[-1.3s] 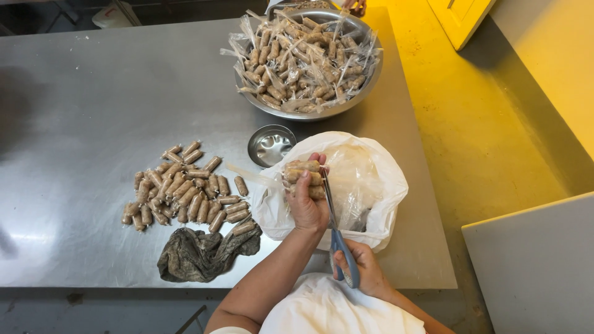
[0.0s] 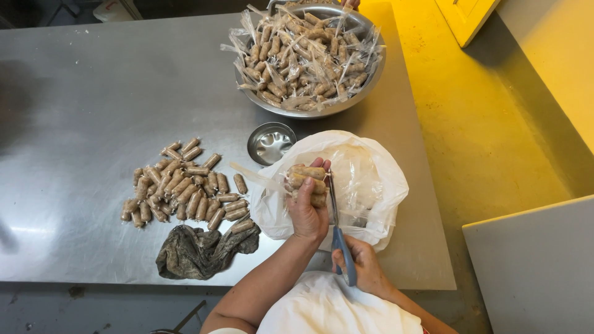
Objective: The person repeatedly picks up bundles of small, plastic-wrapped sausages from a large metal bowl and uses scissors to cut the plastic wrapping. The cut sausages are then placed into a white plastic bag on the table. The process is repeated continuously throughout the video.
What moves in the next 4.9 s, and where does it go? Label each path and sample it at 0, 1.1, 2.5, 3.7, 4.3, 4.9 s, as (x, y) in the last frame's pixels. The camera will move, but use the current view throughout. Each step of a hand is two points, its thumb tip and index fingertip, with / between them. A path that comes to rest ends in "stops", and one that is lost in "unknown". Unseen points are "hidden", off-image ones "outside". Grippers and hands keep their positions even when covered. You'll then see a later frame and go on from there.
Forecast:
blue-handled scissors: (338, 232) (319, 165) (357, 246) (369, 244) stops
bunch of small wrapped sausages: (307, 184) (299, 192) (309, 194) (311, 199) (316, 202) (318, 210)
left hand: (311, 179)/(306, 167) (320, 208)/(312, 192) (317, 209)/(309, 209) (314, 211)/(316, 191) (316, 217)/(325, 197) (316, 226)/(327, 202)
right hand: (334, 251)/(335, 260) (313, 174)/(314, 186) (360, 270)/(373, 271) (381, 269)/(382, 270) (372, 269)/(384, 272) (368, 268)/(387, 268)

